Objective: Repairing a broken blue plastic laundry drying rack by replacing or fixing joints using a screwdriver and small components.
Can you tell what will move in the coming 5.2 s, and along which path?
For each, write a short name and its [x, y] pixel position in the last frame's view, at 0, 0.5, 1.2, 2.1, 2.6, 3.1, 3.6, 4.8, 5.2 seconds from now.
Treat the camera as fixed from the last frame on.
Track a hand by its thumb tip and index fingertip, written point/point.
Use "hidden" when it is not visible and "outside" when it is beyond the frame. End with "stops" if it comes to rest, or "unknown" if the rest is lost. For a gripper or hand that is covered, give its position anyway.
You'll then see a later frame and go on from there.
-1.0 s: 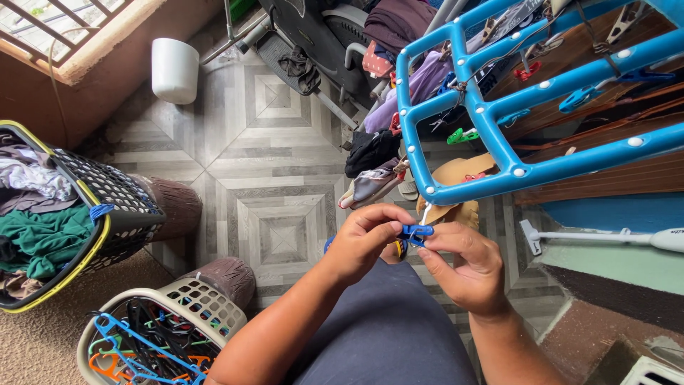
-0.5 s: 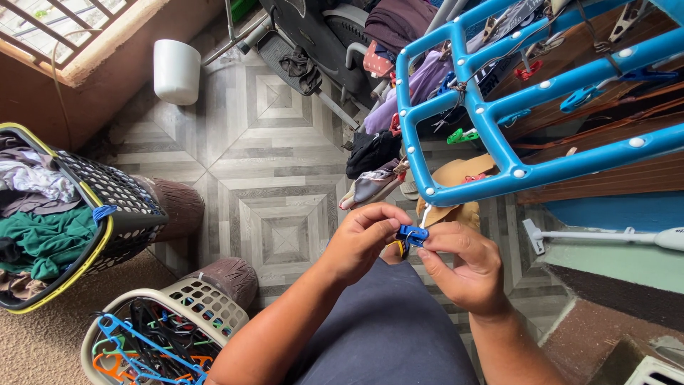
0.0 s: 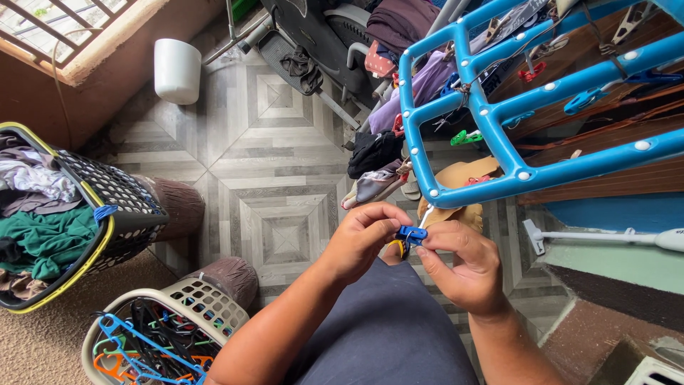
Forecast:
blue plastic clothespin: [411, 234] [409, 231] [412, 231] [415, 232] [415, 234] [415, 235] [408, 230] [425, 230] [428, 231]
left hand: [395, 222]/[405, 221] [397, 222]/[405, 223] [403, 245]/[398, 230] [405, 244]/[397, 234] [410, 249]/[398, 234] [406, 245]/[398, 238] [402, 244]/[391, 239] [410, 245]/[402, 236] [413, 240]/[411, 233]
right hand: [420, 250]/[428, 243] [419, 248]/[425, 238] [428, 245]/[433, 234] [421, 246]/[414, 237] [414, 245]/[409, 239] [416, 246]/[413, 233] [413, 243]/[412, 241] [417, 240]/[411, 230] [423, 237]/[421, 223]

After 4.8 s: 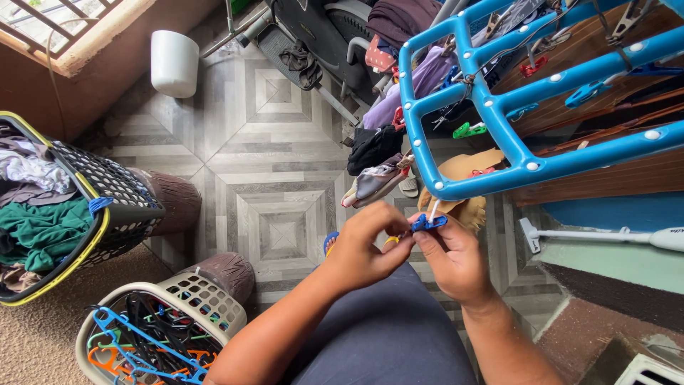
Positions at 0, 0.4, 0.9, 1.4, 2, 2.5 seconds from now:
left hand: [411, 238]/[403, 229] [414, 232]/[412, 225] [406, 229]/[400, 231] [412, 233]/[409, 237] [412, 230]/[407, 225] [414, 224]/[430, 216]
right hand: [418, 233]/[412, 224] [423, 230]/[422, 217] [417, 235]/[405, 231] [436, 235]/[412, 236] [440, 232]/[416, 244] [431, 243]/[414, 236]

